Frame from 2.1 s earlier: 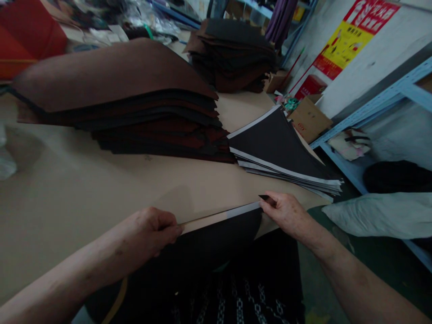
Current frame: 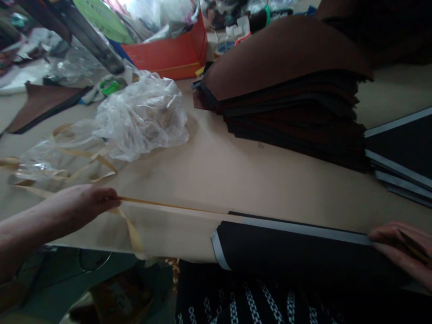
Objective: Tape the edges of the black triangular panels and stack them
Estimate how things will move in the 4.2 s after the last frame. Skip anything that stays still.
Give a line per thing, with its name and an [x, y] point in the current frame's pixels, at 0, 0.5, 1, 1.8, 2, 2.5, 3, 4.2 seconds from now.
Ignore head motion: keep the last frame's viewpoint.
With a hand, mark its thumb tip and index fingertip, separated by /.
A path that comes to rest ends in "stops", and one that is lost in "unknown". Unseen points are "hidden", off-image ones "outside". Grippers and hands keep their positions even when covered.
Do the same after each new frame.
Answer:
black triangular panel: hidden hidden [279, 250] [308, 279] [286, 282] [320, 274] [307, 275] [322, 286]
long beige tape strip: hidden hidden [142, 204] [96, 204] [100, 204] [94, 203] [91, 206] [71, 228]
yellow-handled blade: hidden hidden hidden hidden hidden [255, 234] [232, 250] [236, 232]

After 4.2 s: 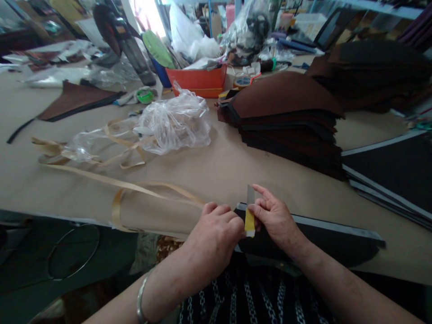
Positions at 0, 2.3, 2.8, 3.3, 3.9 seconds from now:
black triangular panel: [314, 243] outside stops
black triangular panel with brown back: [283, 95] [272, 92] [338, 59] [305, 129] [282, 177]
long beige tape strip: [138, 189] hidden [148, 189] [136, 186] [177, 193]
yellow-handled blade: [250, 212] [314, 103] hidden hidden [388, 167]
right hand: [247, 203]/[248, 186] [313, 105]/[308, 102] outside unknown

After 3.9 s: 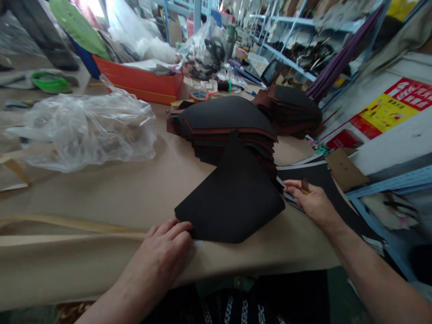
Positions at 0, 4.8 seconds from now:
black triangular panel with brown back: [233, 196] [243, 198]
long beige tape strip: [81, 238] [58, 265]
yellow-handled blade: [304, 186] [295, 220]
right hand: [287, 188]/[283, 183] [284, 229]/[284, 226]

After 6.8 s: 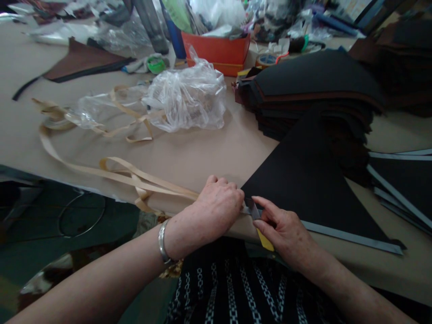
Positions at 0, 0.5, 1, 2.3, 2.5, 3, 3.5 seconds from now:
black triangular panel with brown back: [312, 184] [312, 184] [312, 184] [305, 232] [310, 229] [290, 225] [321, 250]
long beige tape strip: [142, 184] [142, 183] [143, 175] [182, 179] [186, 177] [180, 176] [170, 185]
yellow-handled blade: [260, 225] [259, 224] [261, 235] [361, 268] [397, 259] [317, 231] [352, 205]
left hand: [239, 204]/[235, 206] [237, 204]/[235, 206] [248, 223]/[248, 225] [261, 202]/[254, 209] [261, 200]/[254, 209] [237, 196]/[240, 197] [295, 225]/[278, 236]
right hand: [257, 221]/[250, 201] [256, 220]/[249, 201] [255, 221]/[247, 202] [368, 284]/[372, 295] [387, 270]/[383, 271] [318, 233]/[315, 214] [331, 216]/[318, 211]

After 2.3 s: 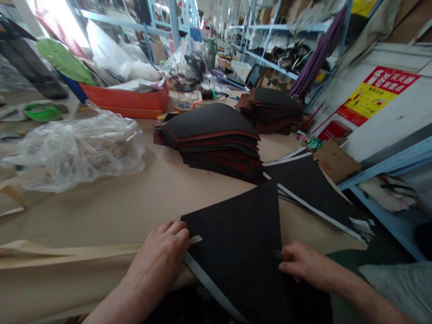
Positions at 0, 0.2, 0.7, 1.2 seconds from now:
black triangular panel with brown back: [240, 248] [238, 244] [223, 248] [229, 265]
long beige tape strip: [78, 255] [85, 250] [77, 251] [36, 280]
yellow-handled blade: [279, 257] [289, 238] [246, 242] [247, 213]
left hand: [190, 238]/[186, 249] [190, 236]/[186, 248] [164, 243]/[171, 242] [208, 251]/[195, 272]
right hand: [285, 268]/[289, 277] [287, 251]/[286, 252] [246, 243]/[243, 227] [235, 229]/[232, 227]

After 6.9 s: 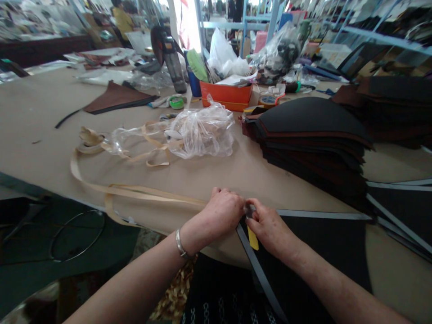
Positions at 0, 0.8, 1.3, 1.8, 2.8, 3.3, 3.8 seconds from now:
black triangular panel with brown back: [311, 261] [286, 253] [424, 234] outside outside stops
black triangular panel: [309, 118] [309, 118] [309, 118] [309, 118] [309, 159] [316, 207] [316, 207]
long beige tape strip: [145, 194] [199, 200] hidden hidden [173, 200] [203, 213] [247, 231]
yellow-handled blade: [252, 229] outside outside outside [334, 201] [354, 258] [367, 252]
left hand: [242, 211]/[240, 216] [238, 205]/[234, 208] unknown
right hand: [250, 219]/[244, 206] outside/[377, 317] outside outside [353, 196]/[334, 188] [339, 262]/[325, 252] [360, 266]/[368, 273]

